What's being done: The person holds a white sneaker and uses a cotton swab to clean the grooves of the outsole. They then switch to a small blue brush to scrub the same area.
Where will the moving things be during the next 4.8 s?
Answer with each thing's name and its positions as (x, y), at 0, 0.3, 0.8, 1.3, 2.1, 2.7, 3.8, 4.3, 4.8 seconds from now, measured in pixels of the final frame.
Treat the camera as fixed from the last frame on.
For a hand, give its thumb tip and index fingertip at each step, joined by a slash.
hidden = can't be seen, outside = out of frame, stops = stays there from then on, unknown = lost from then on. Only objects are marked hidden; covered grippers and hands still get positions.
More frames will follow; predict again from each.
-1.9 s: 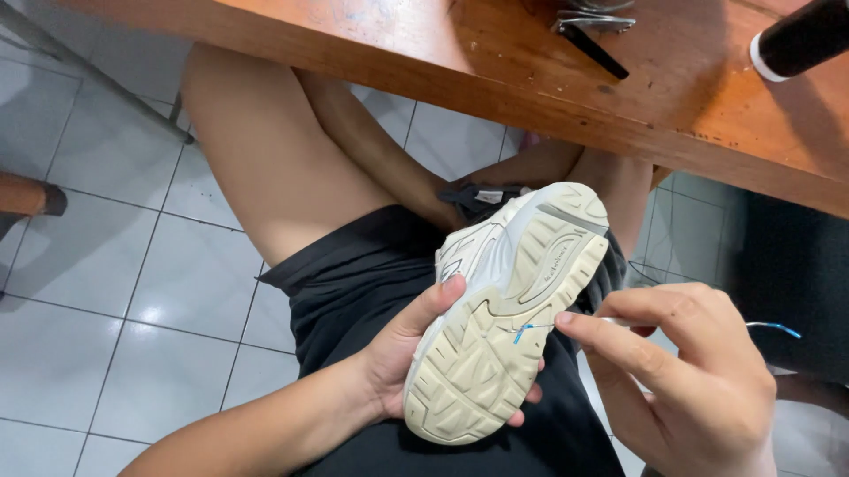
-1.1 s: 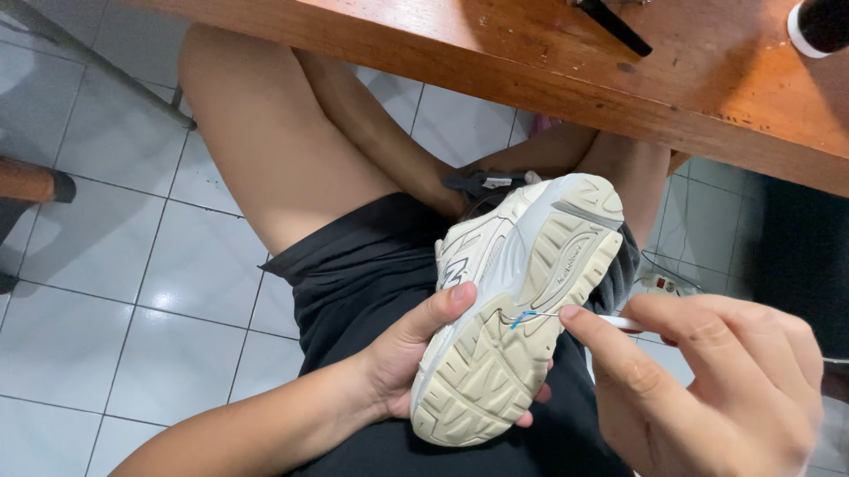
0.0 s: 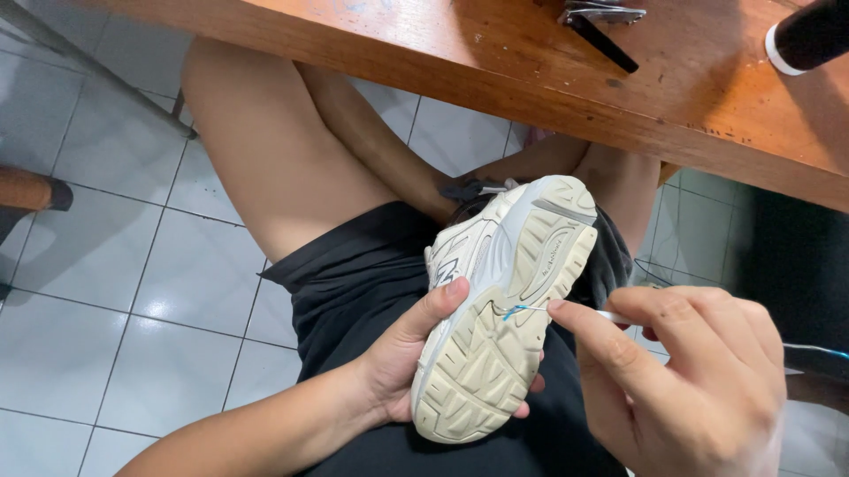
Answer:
white sneaker: (501, 307) (499, 307) (499, 306) (500, 304) (516, 316) (484, 278) (545, 295) (537, 315) (535, 319)
thin blue-tipped swab pick: (634, 321) (627, 319) (630, 296) (626, 309) (650, 334) (642, 297) (722, 391) (683, 378) (672, 382)
left hand: (460, 284)/(542, 312) (458, 284)/(542, 309) (459, 279)/(541, 313) (457, 276)/(542, 307) (485, 282)/(558, 328) (430, 258)/(526, 285) (480, 290)/(586, 325) (494, 280)/(576, 331) (498, 281)/(571, 337)
right hand: (591, 314)/(557, 303) (577, 312)/(548, 306) (587, 294)/(549, 294) (577, 298)/(545, 302) (614, 334)/(588, 321) (609, 309)/(614, 280) (694, 384)/(674, 375) (640, 366)/(626, 354) (613, 380)/(605, 360)

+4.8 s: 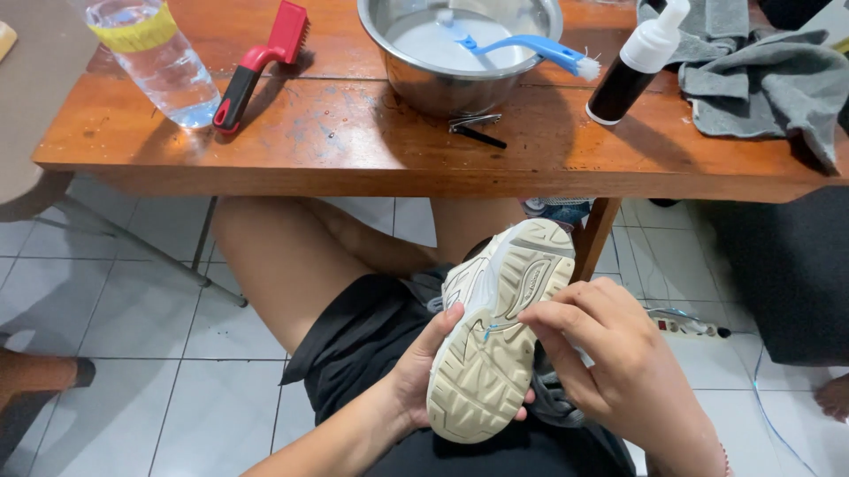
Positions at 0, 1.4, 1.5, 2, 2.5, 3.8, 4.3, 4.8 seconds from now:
white sneaker: (496, 329) (528, 361) (531, 359) (522, 373) (525, 374) (514, 389) stops
thin blue-tipped swab pick: (570, 318) (613, 362) (620, 360) (625, 380) (626, 389) (616, 399) (615, 410) (617, 408)
left hand: (458, 306)/(530, 337) (490, 341)/(564, 377) (491, 339)/(565, 377) (480, 357)/(554, 385) (483, 367)/(555, 399) (478, 361)/(551, 391) (475, 360)/(550, 388) (477, 356)/(551, 380)
right hand: (536, 331)/(526, 319) (583, 365)/(569, 355) (587, 363)/(573, 352) (589, 381)/(571, 370) (585, 397)/(575, 382) (576, 408)/(565, 394) stops

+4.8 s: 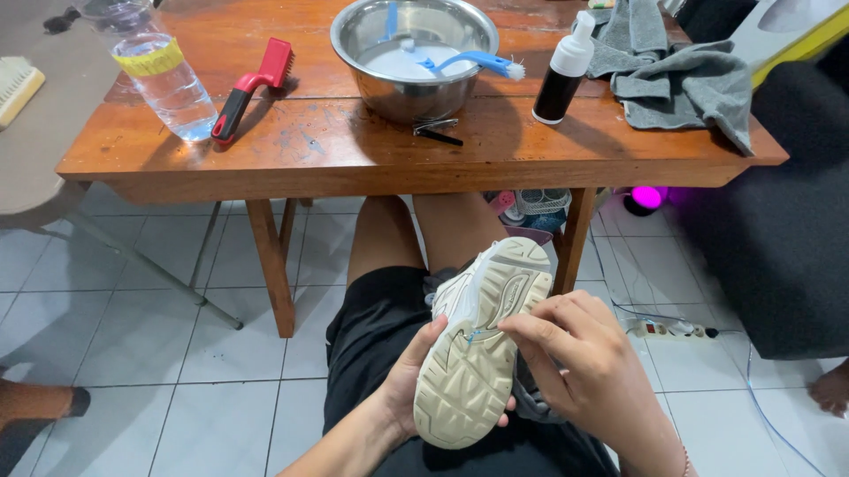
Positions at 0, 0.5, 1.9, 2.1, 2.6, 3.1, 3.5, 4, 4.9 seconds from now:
white sneaker: (479, 341) (469, 299) (488, 321) (489, 323) (486, 322) (485, 322) (485, 320) (485, 326) (483, 328)
thin blue-tipped swab pick: (549, 327) (538, 293) (560, 310) (562, 317) (558, 318) (557, 322) (552, 329) (550, 328) (555, 335)
left hand: (444, 315)/(512, 335) (435, 272)/(500, 296) (457, 292)/(521, 321) (459, 300)/(524, 331) (456, 298)/(518, 327) (455, 303)/(517, 328) (456, 304)/(518, 328) (453, 309)/(515, 333) (450, 309)/(514, 328)
right hand: (515, 335)/(506, 324) (507, 294)/(495, 293) (533, 313)/(519, 306) (539, 319)/(522, 312) (532, 321)/(519, 312) (532, 324)/(518, 315) (525, 331)/(513, 326) (524, 331)/(514, 328) (524, 338)/(517, 333)

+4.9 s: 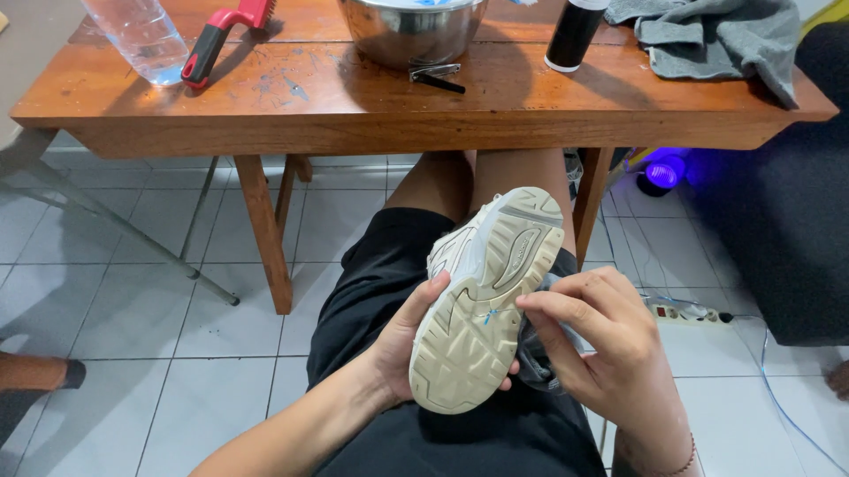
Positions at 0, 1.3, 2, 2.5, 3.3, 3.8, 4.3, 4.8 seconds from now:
white sneaker: (484, 297) (491, 305) (491, 309) (490, 311) (492, 312) (489, 310) stops
thin blue-tipped swab pick: (570, 302) (585, 308) (593, 323) (589, 324) (586, 325) (586, 325) (586, 324) (596, 323)
left hand: (446, 274)/(520, 299) (452, 292)/(523, 311) (451, 297)/(523, 317) (451, 298)/(523, 319) (455, 299)/(526, 312) (451, 295)/(524, 317) (448, 295)/(522, 322) (444, 292)/(520, 323)
right hand: (532, 306)/(524, 300) (547, 310)/(535, 305) (552, 319)/(539, 313) (549, 319)/(535, 313) (547, 327)/(536, 318) (546, 326)/(536, 320) (548, 330)/(538, 320) (556, 328)/(547, 320)

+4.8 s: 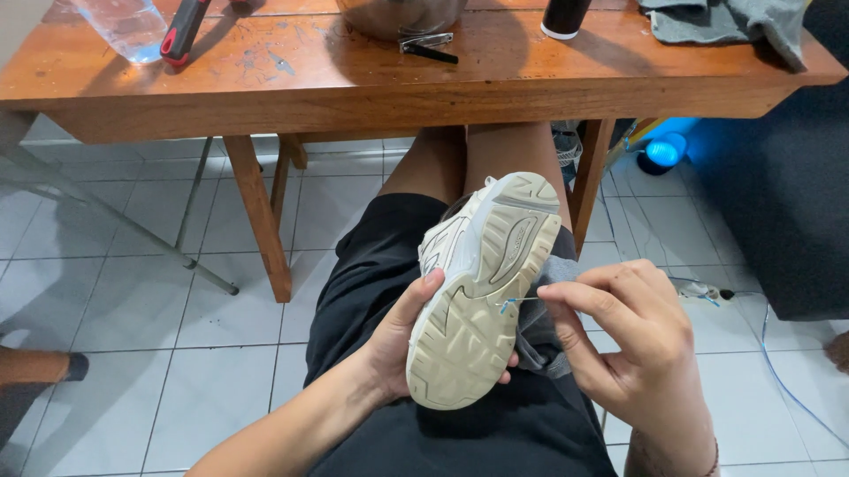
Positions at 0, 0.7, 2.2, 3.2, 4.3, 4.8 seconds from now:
white sneaker: (480, 289) (479, 286) (477, 287) (468, 275) (454, 271) (475, 298)
thin blue-tipped swab pick: (594, 297) (593, 303) (574, 320) (574, 312) (581, 305) (578, 328)
left hand: (439, 272)/(517, 301) (437, 267)/(517, 296) (434, 264)/(515, 296) (426, 247)/(504, 271) (410, 243)/(491, 258) (417, 286)/(511, 319)
right hand: (554, 303)/(544, 295) (552, 311)/(542, 304) (537, 326)/(529, 325) (538, 318)/(523, 317) (545, 312)/(537, 312) (549, 334)/(539, 335)

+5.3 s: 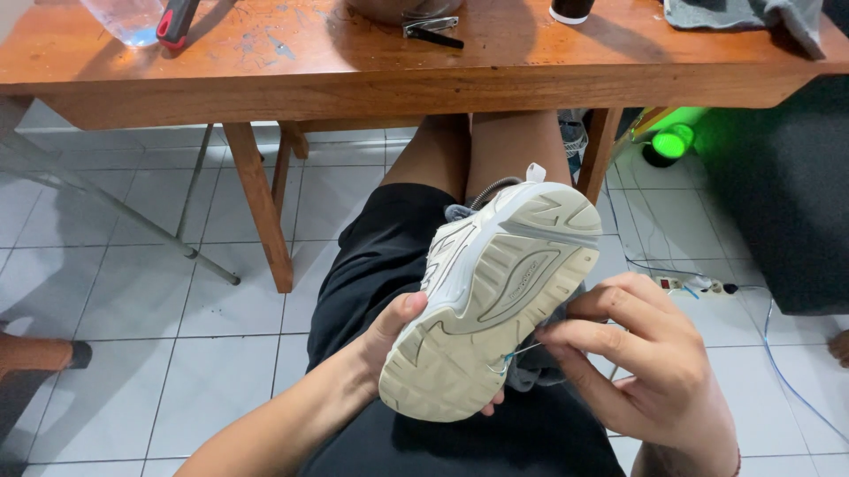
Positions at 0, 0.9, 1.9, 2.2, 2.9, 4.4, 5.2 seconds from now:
white sneaker: (486, 297) (482, 289) (481, 288) (476, 284) (419, 238) (412, 237) (360, 165)
thin blue-tipped swab pick: (588, 327) (582, 322) (582, 321) (605, 302) (565, 30) (526, 15) (526, 15)
left hand: (420, 300)/(505, 317) (420, 289)/(516, 312) (420, 286)/(517, 309) (416, 281)/(512, 304) (380, 240)/(459, 230) (373, 235)/(458, 230) (297, 140)/(400, 127)
right hand: (550, 336)/(547, 340) (549, 331)/(541, 330) (548, 329)/(540, 329) (575, 306)/(565, 301) (552, 37)/(528, 29) outside outside

